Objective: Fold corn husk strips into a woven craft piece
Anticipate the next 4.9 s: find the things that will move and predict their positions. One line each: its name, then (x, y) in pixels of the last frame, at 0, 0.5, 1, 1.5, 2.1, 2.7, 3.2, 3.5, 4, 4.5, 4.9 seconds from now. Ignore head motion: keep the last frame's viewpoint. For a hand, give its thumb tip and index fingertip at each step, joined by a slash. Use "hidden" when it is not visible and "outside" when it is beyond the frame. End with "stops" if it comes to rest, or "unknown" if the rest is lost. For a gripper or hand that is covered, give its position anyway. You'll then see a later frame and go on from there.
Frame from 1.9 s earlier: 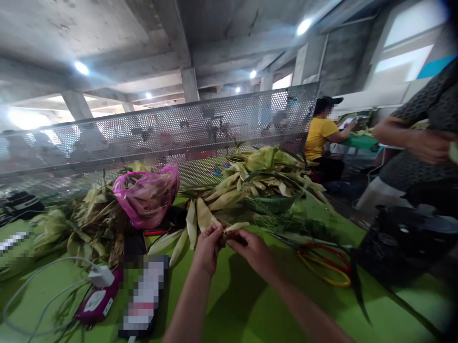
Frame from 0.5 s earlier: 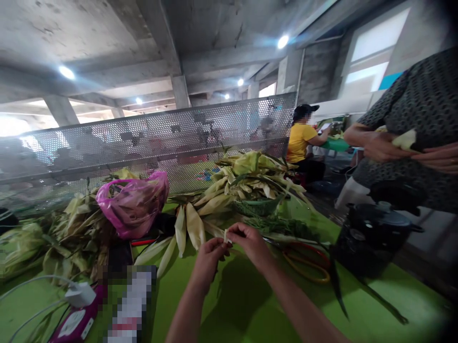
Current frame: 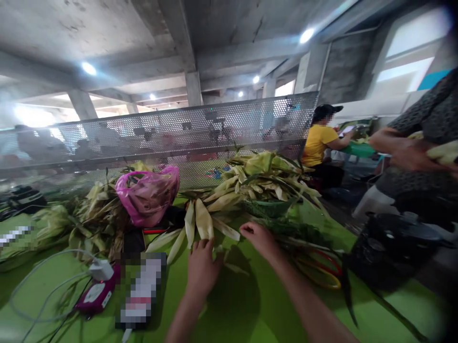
pale corn husk strip: (226, 230) (236, 212) (230, 232) (232, 236) (253, 214) (246, 222) (241, 224) (240, 224) (247, 227) (243, 229) (206, 238)
red and yellow handled scissors: (308, 259) (308, 259) (308, 259) (308, 259) (308, 259) (308, 259) (301, 256) (306, 259) (278, 254) (286, 261) (293, 257)
left hand: (222, 253)/(221, 239) (233, 211)/(237, 205) (230, 213)/(229, 214) (229, 220)/(232, 219) (178, 206)/(178, 206) (243, 223)/(244, 224) (238, 226)/(236, 234) (238, 227)/(237, 234) (244, 230)/(242, 237) (239, 231)/(239, 237) (241, 238)/(252, 227)
right hand: (240, 230)/(241, 231) (240, 205)/(237, 202) (231, 214)/(231, 215) (232, 218)/(234, 220) (275, 202)/(276, 204) (252, 214)/(249, 222) (321, 269)/(298, 247) (301, 260)/(290, 244) (276, 257)/(269, 247) (293, 269)/(285, 255) (258, 241)/(255, 239)

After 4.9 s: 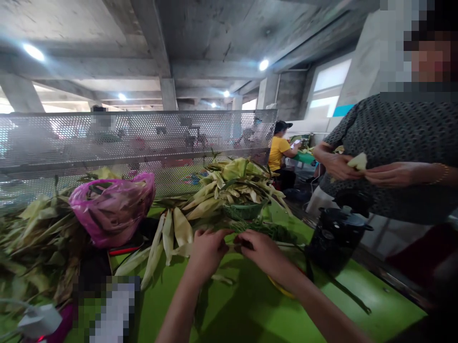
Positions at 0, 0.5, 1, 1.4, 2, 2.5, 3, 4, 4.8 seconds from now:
pale corn husk strip: (188, 250) (213, 211) (209, 212) (213, 210) stops
left hand: (223, 244)/(233, 232) (222, 225)/(221, 231) (221, 225)/(217, 233) (224, 226)/(221, 234) (228, 232)/(222, 234) (229, 230)/(226, 234) (225, 230)/(222, 236) (225, 229)/(225, 235) (226, 227)/(226, 235)
right hand: (239, 246)/(236, 244) (221, 230)/(225, 231) (223, 240)/(221, 238) (225, 236)/(226, 238) (227, 236)/(226, 235) (229, 232)/(229, 235) (227, 235)/(226, 233) stops

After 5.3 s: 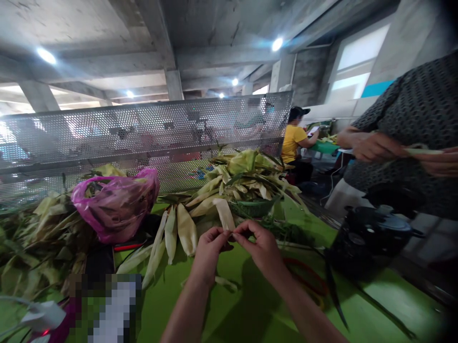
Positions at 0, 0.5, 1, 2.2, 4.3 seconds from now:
knotted corn husk craft piece: (223, 282) (223, 282) (223, 282) (223, 282) (209, 274)
pale corn husk strip: (225, 213) (238, 218) (235, 211) (243, 213) (255, 240)
red and yellow handled scissors: (301, 275) (301, 275) (281, 271) (267, 272) (282, 273)
right hand: (235, 233)/(236, 235) (237, 231)/(241, 234) (295, 276)/(282, 263) (261, 276)/(249, 255) (219, 263)/(222, 265)

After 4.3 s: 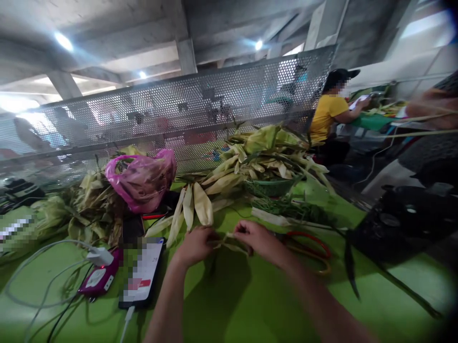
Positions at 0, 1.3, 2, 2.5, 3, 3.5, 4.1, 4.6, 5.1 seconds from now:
knotted corn husk craft piece: (223, 242) (232, 225) (239, 229) (219, 221) (226, 222) (242, 202) (205, 203) (202, 204) (202, 213)
red and yellow handled scissors: (301, 247) (301, 247) (301, 247) (301, 247) (301, 247) (301, 247) (287, 243) (295, 269) (274, 265)
right hand: (233, 234)/(236, 236) (235, 226)/(237, 231) (240, 220)/(241, 222) (305, 220)/(295, 222) (296, 191)/(298, 193) (273, 198)/(273, 198) (310, 249)/(293, 235) (294, 282)/(279, 261) (262, 246)/(256, 259)

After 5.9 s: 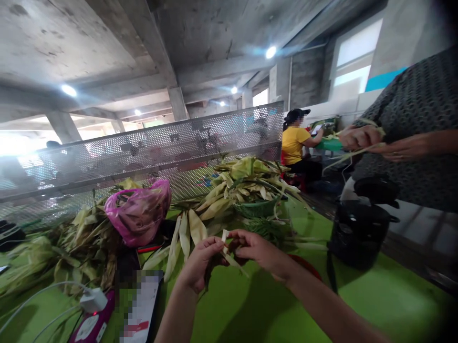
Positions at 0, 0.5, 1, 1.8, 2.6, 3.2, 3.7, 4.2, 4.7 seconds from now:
knotted corn husk craft piece: (225, 250) (226, 250) (221, 247) (233, 258) (223, 246) (222, 244) (224, 245) (219, 248) (229, 250)
left hand: (225, 241)/(223, 247) (228, 241)/(226, 247) (222, 246)/(224, 248) (232, 255)/(230, 253) (221, 242)/(217, 244) (221, 242)/(217, 244) (222, 242)/(218, 244) (220, 246)/(224, 246) (226, 252)/(233, 243)
right hand: (232, 252)/(223, 239) (232, 239)/(233, 243) (226, 242)/(229, 245) (230, 245)/(234, 246) (226, 245)/(228, 250) (226, 245)/(228, 250) (225, 243)/(231, 249) (226, 244)/(226, 250) (230, 239)/(232, 242)

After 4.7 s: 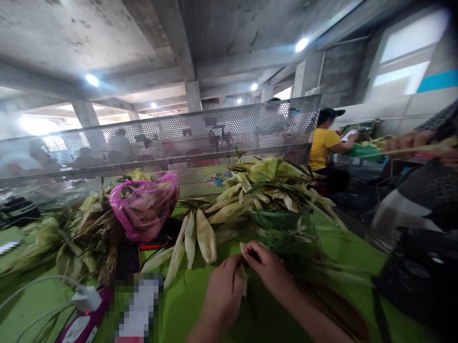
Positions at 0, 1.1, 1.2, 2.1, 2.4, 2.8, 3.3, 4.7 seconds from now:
knotted corn husk craft piece: (243, 268) (230, 292) (228, 288) (234, 285) (238, 286) (239, 284) (237, 285) (236, 281)
left hand: (238, 270)/(247, 259) (226, 276)/(226, 277) (228, 275)/(227, 275) (228, 269)/(224, 268) (233, 275)/(232, 270) (239, 270)/(232, 268) (236, 267)/(229, 265) (231, 262)/(239, 264)
right hand: (244, 253)/(246, 258) (240, 281)/(236, 285) (240, 281)/(236, 286) (239, 274)/(236, 276) (242, 270)/(234, 269) (241, 259)/(239, 259) (242, 266)/(241, 270) (239, 268)/(234, 265)

